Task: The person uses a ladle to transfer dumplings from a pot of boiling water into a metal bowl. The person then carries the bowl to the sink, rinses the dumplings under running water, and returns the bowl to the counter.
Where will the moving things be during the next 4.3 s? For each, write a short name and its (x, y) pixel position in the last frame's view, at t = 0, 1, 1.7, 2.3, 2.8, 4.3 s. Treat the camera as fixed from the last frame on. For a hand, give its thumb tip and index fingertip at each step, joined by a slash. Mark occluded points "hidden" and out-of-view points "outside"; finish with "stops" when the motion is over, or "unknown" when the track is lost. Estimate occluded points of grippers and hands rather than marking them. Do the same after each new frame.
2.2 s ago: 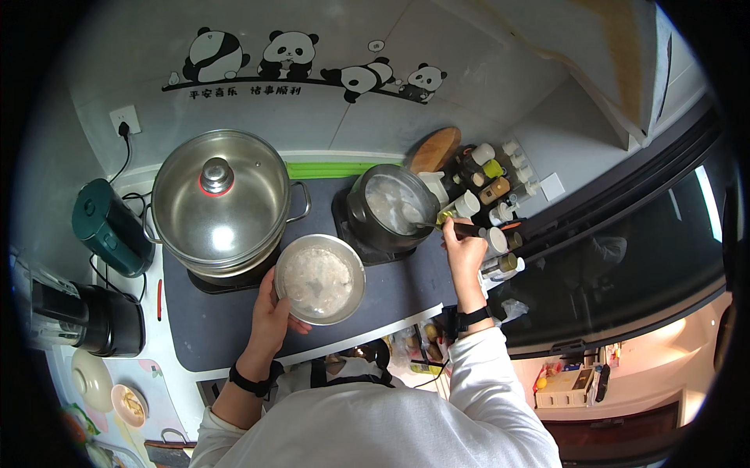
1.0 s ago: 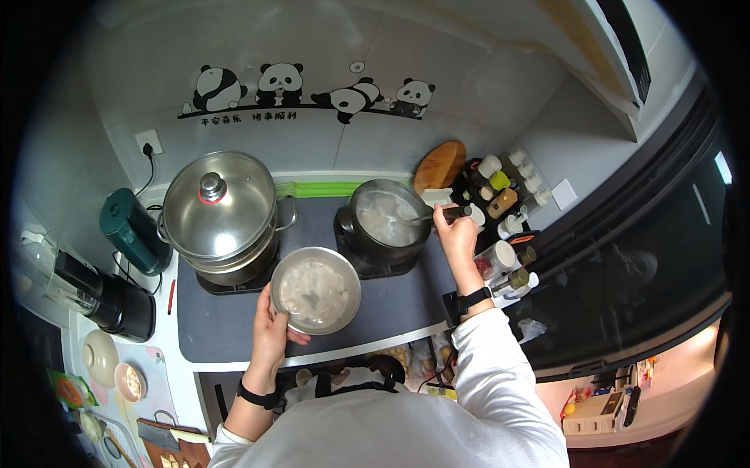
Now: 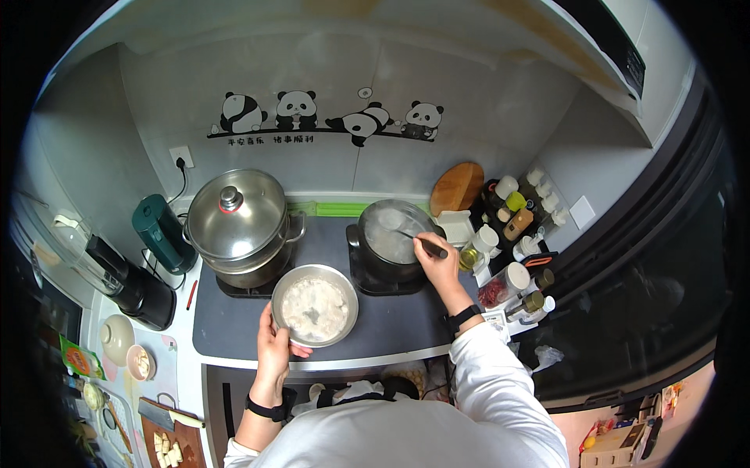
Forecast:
round metal bowl: (315, 305) (338, 296) (334, 299) (320, 305) (315, 307) (281, 438)
steel ladle with black handle: (409, 235) (416, 322) (377, 343) (414, 301) (453, 255) (487, 260)
left hand: (285, 328)/(276, 302) (309, 310)/(304, 284) (299, 318)/(293, 289) (291, 324)/(285, 295) (291, 328)/(289, 298) outside/(245, 451)
right hand: (416, 241)/(421, 239) (437, 340)/(438, 330) (421, 389)/(403, 381) (479, 319)/(468, 312) (503, 270)/(495, 266) (518, 264)/(508, 255)

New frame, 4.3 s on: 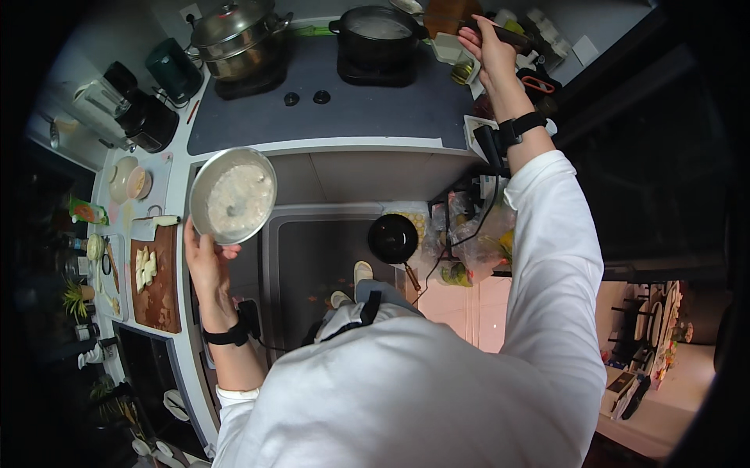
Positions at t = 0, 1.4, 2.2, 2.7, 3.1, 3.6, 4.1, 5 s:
round metal bowl: (233, 195) (259, 120) (256, 105) (249, 107) (246, 111) (248, 109) (262, 99) (328, 72)
steel ladle with black handle: (448, 16) (421, 10) (406, 9) (396, 9) (388, 12) (392, 24) (414, 43) (424, 23)
left hand: (207, 232)/(197, 214) (234, 148)/(223, 135) (230, 130)/(221, 119) (223, 129)/(215, 122) (220, 138)/(212, 126) (222, 135)/(213, 122) (234, 117)/(226, 113) (297, 88)/(291, 74)
right hand: (480, 20)/(472, 18) (433, 6)/(432, 10) outside/(417, 11) (404, 1)/(409, 10) (396, 8)/(400, 10) (402, 25)/(401, 24) (440, 38)/(433, 38) (465, 20)/(456, 20)

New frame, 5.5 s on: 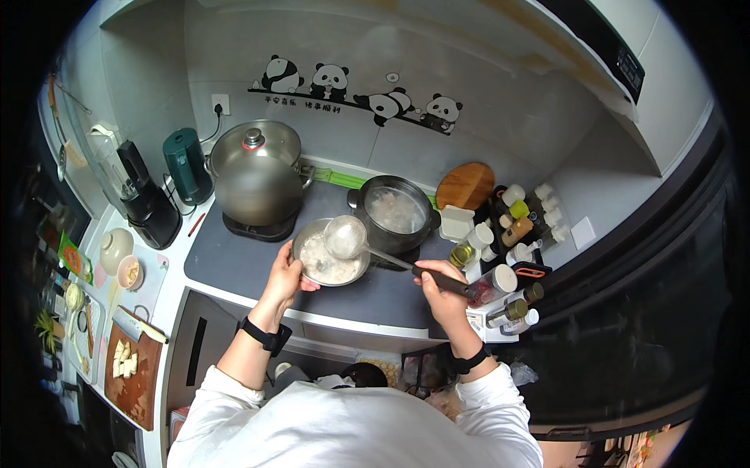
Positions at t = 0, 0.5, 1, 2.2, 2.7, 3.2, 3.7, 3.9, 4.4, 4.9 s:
round metal bowl: (328, 255) (291, 252) (276, 258) (285, 251) (289, 254) (292, 250) (289, 248) stops
steel ladle with black handle: (395, 261) (308, 284) (295, 278) (413, 223) stops
left hand: (299, 263)/(297, 241) (263, 256)/(268, 235) (246, 262)/(250, 239) (255, 258)/(260, 237) (258, 261)/(267, 240) (259, 256)/(269, 236) (258, 256)/(267, 234) stops
right hand: (425, 275)/(420, 267) (323, 324)/(315, 310) (318, 319)/(322, 301) (429, 216)/(425, 231) (433, 211)/(433, 226) (431, 203)/(428, 226) (435, 208)/(430, 231) (430, 209)/(429, 230) (429, 210)/(432, 230) (428, 208)/(436, 228)

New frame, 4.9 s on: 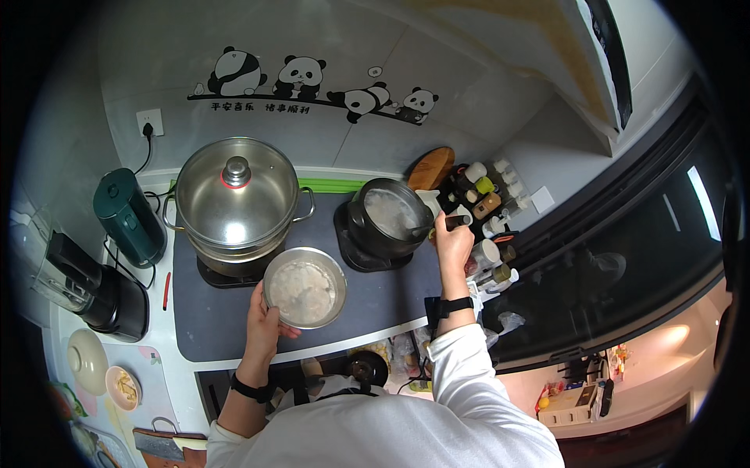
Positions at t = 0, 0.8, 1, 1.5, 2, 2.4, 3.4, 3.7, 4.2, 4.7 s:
round metal bowl: (305, 288) (304, 287) (303, 287) (302, 286) (302, 287) (302, 289) (300, 289) (304, 291) (311, 292) (327, 284)
steel ladle with black handle: (427, 227) (423, 221) (421, 220) (419, 214) (415, 207) (409, 203) (402, 217) (400, 226) (410, 243) (442, 238)
left hand: (275, 308)/(267, 280) (274, 309)/(264, 280) (274, 309)/(262, 281) (273, 309)/(261, 280) (273, 313)/(261, 283) (273, 316)/(259, 285) (271, 315)/(258, 286) (275, 315)/(262, 286) (281, 315)/(269, 286) (296, 304)/(287, 276)
right hand: (440, 213)/(446, 229) (434, 210)/(438, 217) (432, 208)/(434, 215) (430, 204)/(433, 211) (425, 198)/(429, 202) (419, 194)/(423, 198) (406, 222)/(410, 219) (404, 236)/(407, 232) (427, 252)/(423, 248) (465, 245)/(459, 242)

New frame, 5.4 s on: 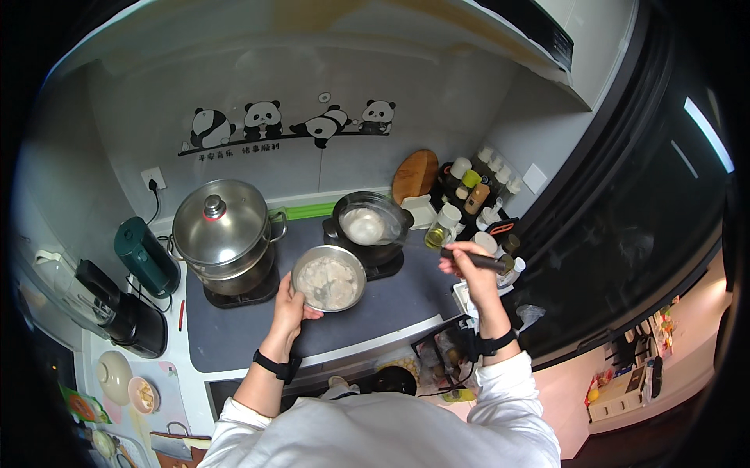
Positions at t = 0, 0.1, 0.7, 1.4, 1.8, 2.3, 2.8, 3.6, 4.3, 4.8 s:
round metal bowl: (328, 278) (327, 280) (311, 292) (299, 301) (303, 289) (298, 279) (276, 294) (272, 301) (266, 301) (266, 302)
steel ladle with black handle: (423, 246) (404, 261) (365, 305) (347, 319) (396, 278) (449, 183) (417, 185) (398, 195) (386, 203) (377, 200)
left hand: (301, 295)/(293, 273) (300, 295)/(293, 273) (285, 307)/(278, 284) (272, 315)/(266, 291) (276, 309)/(267, 285) (277, 304)/(264, 285) (267, 326)/(247, 306) (267, 331)/(244, 313) (261, 333)/(238, 315) (260, 332)/(237, 316)
right hand: (456, 250)/(449, 248) (443, 263)/(435, 260) (400, 321)/(394, 311) (384, 352)/(376, 339) (449, 259)/(436, 261) (486, 172)/(474, 175) (428, 167)/(424, 169) (400, 175)/(398, 178) (388, 181)/(386, 188) (381, 179)/(381, 188)

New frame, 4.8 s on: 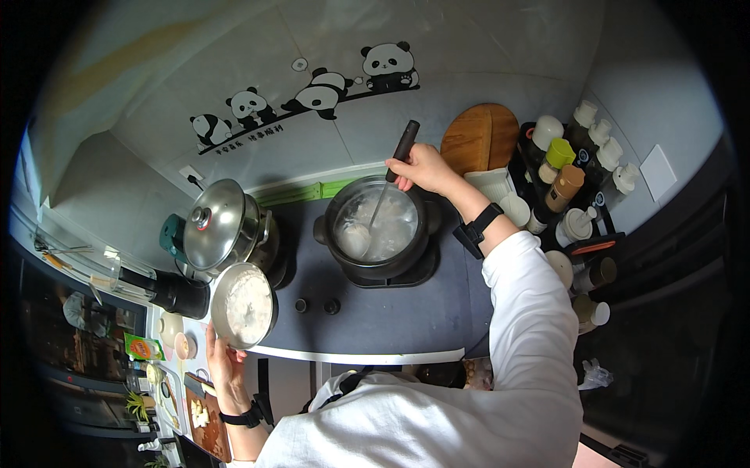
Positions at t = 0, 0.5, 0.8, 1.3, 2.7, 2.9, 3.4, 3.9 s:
round metal bowl: (244, 305) (243, 305) (248, 301) (259, 291) (266, 296) (269, 297) (270, 324) (254, 392)
steel ladle with black handle: (383, 192) (392, 180) (409, 175) (441, 178) (391, 255) (375, 265) (292, 350) (270, 414)
left hand: (224, 336)/(216, 316) (224, 337)/(215, 317) (228, 335)/(220, 314) (236, 323)/(230, 300) (242, 314)/(242, 288) (246, 314)/(245, 288) (247, 340)/(244, 315) (243, 415)/(232, 394)
right hand: (386, 163)/(394, 172) (403, 153)/(407, 162) (430, 147)/(431, 154) (483, 153)/(482, 160) (426, 273)/(429, 271) (414, 290)/(419, 287) (323, 369)/(329, 363) (293, 420)/(293, 413)

